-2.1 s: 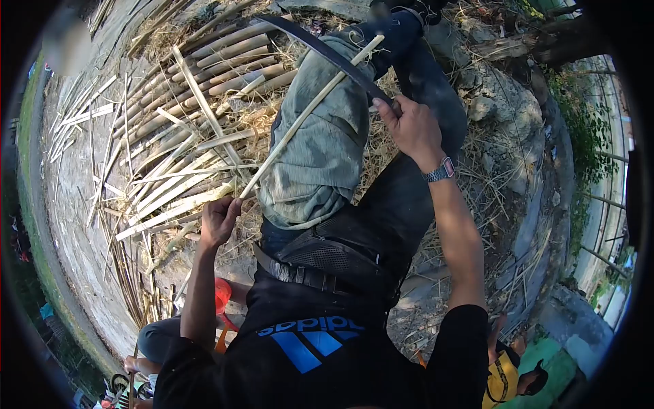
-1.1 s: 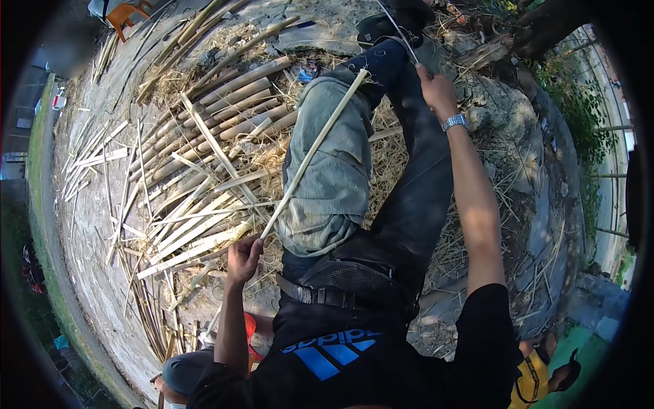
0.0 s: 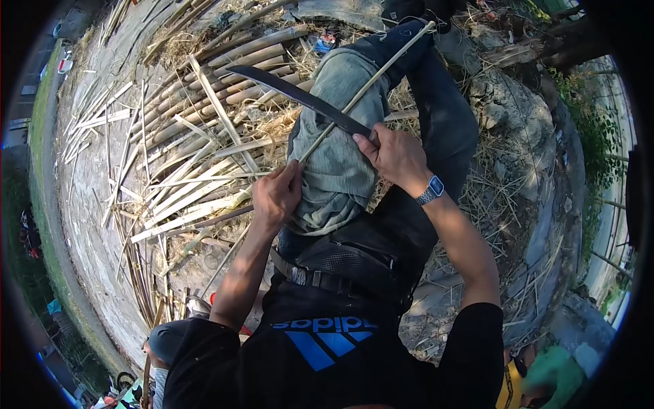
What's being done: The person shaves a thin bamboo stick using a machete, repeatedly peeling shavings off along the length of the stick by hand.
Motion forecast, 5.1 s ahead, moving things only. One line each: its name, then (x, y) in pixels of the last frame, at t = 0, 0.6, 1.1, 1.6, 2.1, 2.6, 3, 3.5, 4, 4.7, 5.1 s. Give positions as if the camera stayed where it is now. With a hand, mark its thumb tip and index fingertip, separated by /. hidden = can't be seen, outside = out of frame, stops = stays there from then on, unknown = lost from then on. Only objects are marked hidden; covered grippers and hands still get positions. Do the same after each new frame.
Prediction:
machete with dark blade: (312, 101) (320, 89) (378, 42) (328, 89) (500, 45) (372, 63) (322, 83) (325, 66) (360, 53) (434, 39) (316, 110)
thin bamboo stick: (325, 134) (325, 135) (327, 141) (336, 131) (339, 129) (317, 137) (325, 128) (324, 130) (325, 140) (317, 132) (321, 132)
left hand: (300, 165)/(297, 159) (301, 165)/(300, 163) (307, 169)/(306, 166) (308, 166)/(307, 165) (295, 172)/(296, 166) (284, 179)/(282, 175) (302, 166)/(298, 162) (306, 166)/(302, 162) (298, 179)/(296, 176) (278, 182)/(274, 184) (291, 162)/(287, 180)
right hand: (355, 136)/(380, 143) (359, 125)/(384, 135) (395, 83)/(414, 102) (375, 131)/(396, 137) (499, 73)/(490, 98) (410, 126)/(425, 139) (365, 116)/(389, 124) (366, 105)/(390, 115) (405, 91)/(424, 107) (463, 94)/(459, 119) (358, 143)/(381, 149)

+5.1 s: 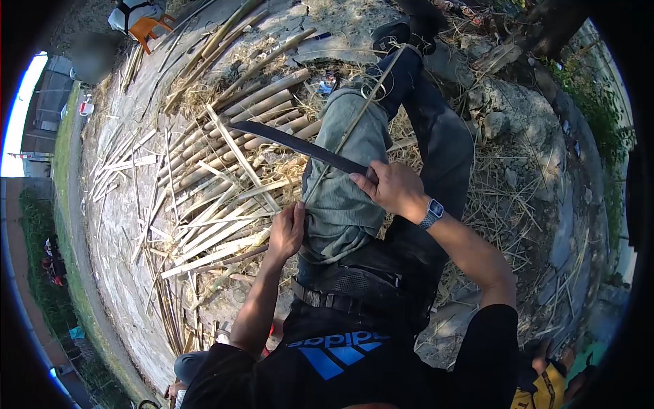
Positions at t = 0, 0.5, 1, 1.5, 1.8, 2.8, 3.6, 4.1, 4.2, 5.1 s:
machete with dark blade: (315, 151) (326, 123) (317, 124) (336, 105) (366, 72) (470, 41) (500, 27) (352, 47) (334, 58) (488, 6)
thin bamboo stick: (325, 170) (330, 169) (329, 162) (333, 161) (335, 162) (343, 161) (249, 196) (241, 196) (252, 197) (236, 208)
left hand: (300, 199)/(300, 215) (308, 204)/(307, 219) (308, 196)/(310, 212) (312, 197)/(314, 214) (310, 198)/(311, 218) (290, 218)/(287, 238) (215, 255)/(218, 270) (216, 268)/(219, 282) (221, 268)/(223, 282) (207, 270)/(210, 283)
right hand: (354, 176)/(378, 178) (367, 153)/(390, 156) (355, 156)/(381, 162) (367, 148)/(395, 156) (386, 119)/(408, 133) (425, 109)/(435, 101) (436, 81)/(454, 99) (316, 93)/(327, 69) (301, 110)/(310, 86) (458, 39)/(471, 48)

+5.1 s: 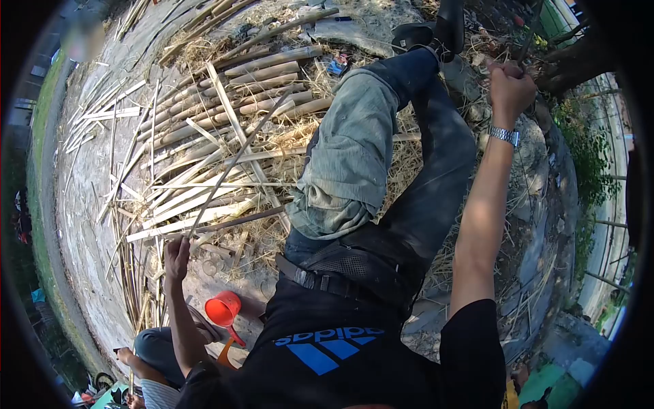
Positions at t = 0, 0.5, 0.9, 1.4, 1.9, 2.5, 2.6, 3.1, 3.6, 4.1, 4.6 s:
machete with dark blade: (528, 41) (431, 37) (428, 57) (481, 61) (461, 55) (474, 43) (462, 47) (348, 117) (325, 119) (367, 80) (342, 116)
thin bamboo stick: (227, 171) (291, 156) (322, 163) (302, 172) (295, 180) (299, 159) (305, 151) (362, 171) (338, 135) stops
left hand: (185, 235)/(186, 251) (234, 221)/(231, 239) (241, 223)/(236, 241) (236, 225)/(231, 237) (225, 230)/(219, 241) (264, 226)/(269, 234) (272, 221)/(273, 227) (314, 200)/(310, 201) (320, 155)/(317, 158) (326, 161)/(322, 161) (322, 153)/(316, 158)
right hand: (493, 58)/(502, 69) (411, 69)/(418, 72) (405, 99)/(415, 106) (430, 94)/(435, 84) (437, 97)/(449, 102) (442, 51)/(453, 46) (440, 61)/(448, 75) (390, 162)/(410, 178) (365, 158)/(387, 170) (391, 123)/(408, 138) (384, 155)/(400, 154)

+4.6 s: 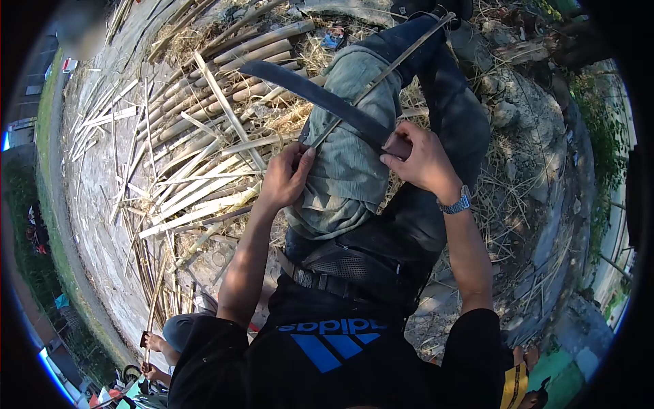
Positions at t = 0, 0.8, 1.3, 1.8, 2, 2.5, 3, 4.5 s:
machete with dark blade: (330, 102) (304, 120) (348, 89) (322, 119) (363, 85) (343, 82) (350, 90) (344, 93)
left hand: (311, 146)/(307, 150) (317, 149)/(317, 172) (319, 155)/(316, 170) (325, 152)/(322, 164) (327, 150)/(323, 164) (324, 150)/(321, 167) (323, 152)/(321, 165) (322, 155)/(320, 171)
right hand: (381, 145)/(401, 142) (362, 166)/(390, 165) (395, 132)/(416, 140) (386, 160)/(413, 160) (412, 125)/(435, 136) (407, 142)/(435, 149) (400, 134)/(422, 145) (397, 143)/(423, 154)

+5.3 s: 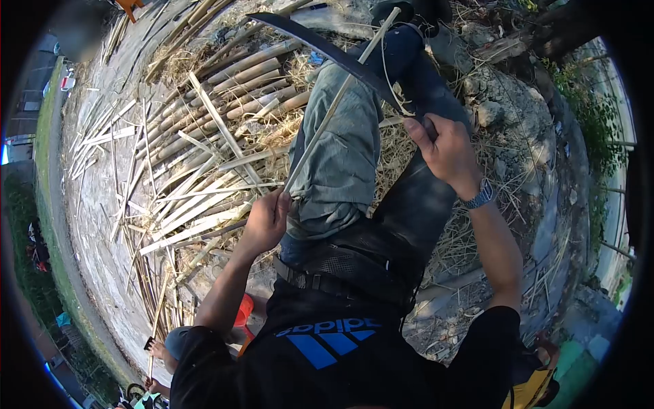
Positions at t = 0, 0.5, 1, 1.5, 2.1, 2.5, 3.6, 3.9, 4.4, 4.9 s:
machete with dark blade: (353, 64) (497, 23) (473, 48) (476, 60) (276, 176) (271, 194) (275, 152) (354, 35) (523, 11) (349, 76)
thin bamboo stick: (315, 140) (280, 155) (327, 154) (361, 182) (353, 183) (355, 187) (342, 159) (360, 168) (340, 170) (345, 172)
left hand: (286, 189)/(285, 207) (251, 215)/(253, 228) (278, 220)/(277, 237) (311, 226)/(318, 237) (330, 194)/(341, 215) (334, 196)/(341, 224) (323, 178)/(330, 206) (335, 191)/(341, 219) (307, 198)/(321, 227) (332, 195)/(352, 206)
right hand: (404, 122)/(430, 140) (500, 61)/(496, 91) (449, 111)/(457, 136) (412, 120)/(444, 142) (354, 241)/(374, 225) (348, 240)/(381, 227) (345, 201)/(382, 191) (406, 105)/(442, 122) (526, 34)/(510, 67) (411, 169)/(419, 184)

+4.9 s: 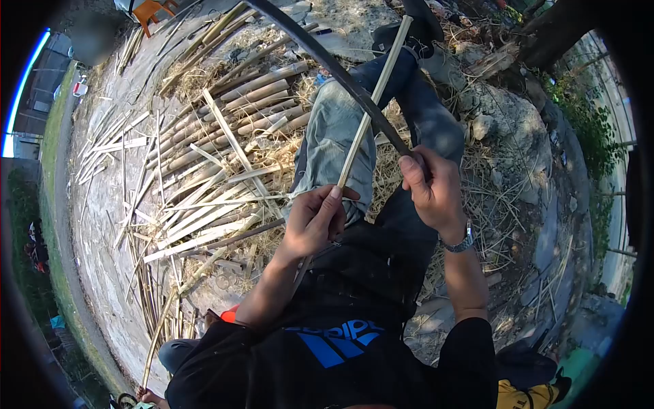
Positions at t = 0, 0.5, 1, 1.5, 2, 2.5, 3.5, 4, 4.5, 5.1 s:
machete with dark blade: (349, 84) (284, 167) (281, 161) (288, 170) (309, 102) (490, 25) (387, 51) (421, 83) (296, 152) (363, 72)
thin bamboo stick: (347, 166) (339, 162) (327, 151) (336, 151) (344, 157) (339, 156) (365, 180) (355, 159) (352, 155) (362, 172)
left hand: (336, 183)/(354, 197) (330, 183)/(340, 200) (320, 172)/(330, 186) (328, 177)/(342, 187) (338, 177)/(353, 185) (326, 185)/(343, 190) (346, 212)/(359, 207) (337, 180)/(349, 204) (339, 169)/(349, 187) (346, 198)/(346, 217)
right hand: (402, 156)/(412, 174) (351, 197)/(381, 187) (340, 188)/(376, 174) (348, 181)/(383, 164) (370, 144)/(406, 145) (508, 66)/(498, 94) (434, 108)/(453, 128) (448, 150)/(441, 178) (363, 191)/(396, 188) (416, 124)/(442, 138)

